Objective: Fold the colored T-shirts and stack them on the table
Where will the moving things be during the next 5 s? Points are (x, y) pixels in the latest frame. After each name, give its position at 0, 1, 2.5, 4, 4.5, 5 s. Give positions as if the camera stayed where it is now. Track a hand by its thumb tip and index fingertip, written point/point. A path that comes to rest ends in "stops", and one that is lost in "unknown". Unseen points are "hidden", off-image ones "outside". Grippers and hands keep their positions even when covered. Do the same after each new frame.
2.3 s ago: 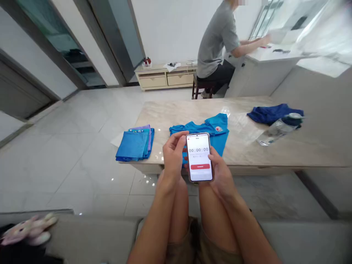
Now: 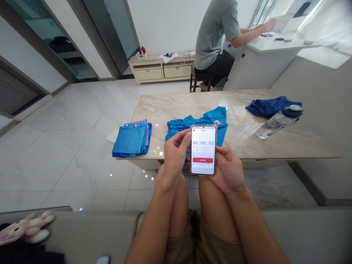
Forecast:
smartphone with pink case: (203, 150) (197, 158) (145, 106) stops
left hand: (196, 130)/(195, 131) (209, 179)/(191, 156) (166, 122)/(165, 120) (236, 193)/(233, 174) (195, 196)/(189, 172) (171, 182)/(169, 167)
right hand: (212, 145)/(200, 137) (195, 167)/(187, 158) (190, 170)/(184, 162) unknown

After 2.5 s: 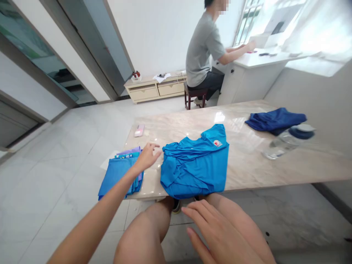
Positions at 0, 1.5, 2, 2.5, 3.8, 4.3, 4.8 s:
bright blue T-shirt with white logos: (195, 164) (195, 164) (195, 164) (195, 164) (193, 158) (209, 196) (222, 251)
left hand: (161, 152)/(160, 148) outside/(251, 229) outside/(191, 241) (167, 259)/(163, 231) (160, 137)/(160, 135) (65, 146)/(90, 144) unknown

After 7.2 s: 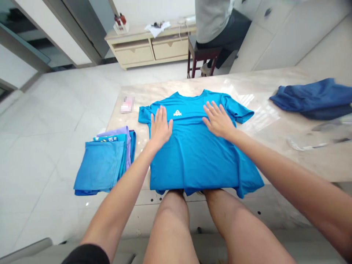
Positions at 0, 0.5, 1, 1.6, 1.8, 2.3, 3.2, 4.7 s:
bright blue T-shirt with white logos: (195, 144) (196, 144) (195, 152) (197, 152) (197, 152) (193, 151) (197, 151) (196, 143)
left hand: (171, 123)/(165, 110) (157, 171)/(156, 157) (151, 173)/(153, 166) (127, 115)/(125, 110) (128, 116)/(125, 109) (152, 138)/(150, 129) (149, 129)/(147, 128) (158, 102)/(155, 101)
right hand: (204, 121)/(203, 109) (238, 167)/(235, 153) (253, 167)/(245, 161) (219, 157)/(217, 144) (219, 157)/(217, 143) (225, 150)/(221, 142) (248, 127)/(250, 129) (226, 90)/(226, 87)

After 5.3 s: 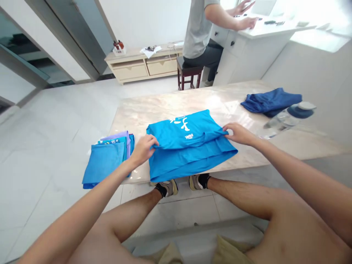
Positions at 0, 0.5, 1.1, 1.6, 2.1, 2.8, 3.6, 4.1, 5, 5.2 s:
bright blue T-shirt with white logos: (188, 145) (186, 145) (186, 147) (186, 144) (189, 148) (184, 151) (188, 156) (172, 155) (166, 156) (165, 156)
left hand: (152, 146)/(157, 146) (161, 159)/(164, 155) (158, 168)/(160, 166) (177, 167)/(177, 169) (164, 174)/(165, 169) (202, 166)/(200, 166) (228, 175)/(227, 172) (189, 159)/(180, 154) (147, 167)/(148, 173) (143, 171)/(146, 178)
right hand: (224, 133)/(221, 131) (212, 142)/(208, 137) (222, 154)/(221, 153) (218, 156)/(217, 158) (224, 145)/(227, 145) (228, 148)/(234, 152) unknown

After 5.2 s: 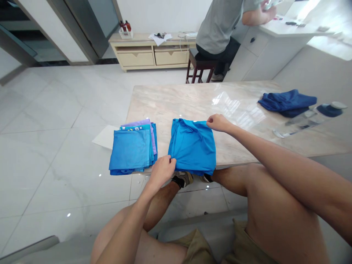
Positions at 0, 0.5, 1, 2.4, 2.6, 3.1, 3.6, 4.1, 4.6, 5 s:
bright blue T-shirt with white logos: (193, 146) (193, 147) (191, 148) (187, 147) (187, 147) (187, 147) (195, 152) (221, 137) (220, 123) (216, 142)
left hand: (171, 159)/(172, 166) (179, 157)/(174, 155) (169, 158)/(168, 162) (171, 162)/(173, 153) (165, 162)/(168, 157) (172, 139)/(170, 138) (187, 139)/(180, 141) (208, 128)/(195, 135) (206, 133)/(198, 134) (200, 146)/(199, 142)
right hand: (208, 125)/(207, 126) (197, 127)/(195, 125) (201, 119)/(199, 119) (173, 135)/(174, 125) (170, 133)/(171, 124) (204, 142)/(207, 139) (205, 142)/(212, 144) (254, 122)/(248, 127) (245, 125)/(238, 130) (235, 143)/(228, 141)

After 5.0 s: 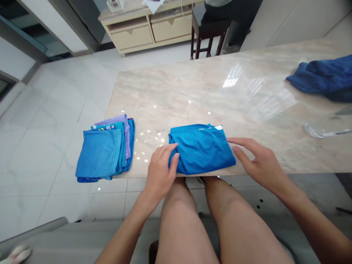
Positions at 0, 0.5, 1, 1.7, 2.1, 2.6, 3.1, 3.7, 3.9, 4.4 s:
bright blue T-shirt with white logos: (201, 149) (201, 150) (194, 144) (227, 137) (291, 128) (296, 123) (301, 125) (290, 133) (289, 130) (295, 130)
left hand: (177, 154)/(179, 146) (179, 141)/(178, 141) (190, 140)/(190, 127) (159, 152)/(161, 143) (159, 151)/(160, 143) (159, 151)/(160, 143) (158, 151)/(159, 143) (158, 152)/(160, 143) (159, 153)/(160, 143) (160, 154)/(162, 147)
right hand: (230, 150)/(221, 145) (215, 134)/(210, 132) (197, 135)/(195, 122) (242, 130)/(244, 130) (265, 129)/(275, 118) (270, 130)/(281, 115) (271, 135)/(276, 119) (263, 125)/(264, 112) (260, 124)/(265, 111) (253, 124)/(253, 118)

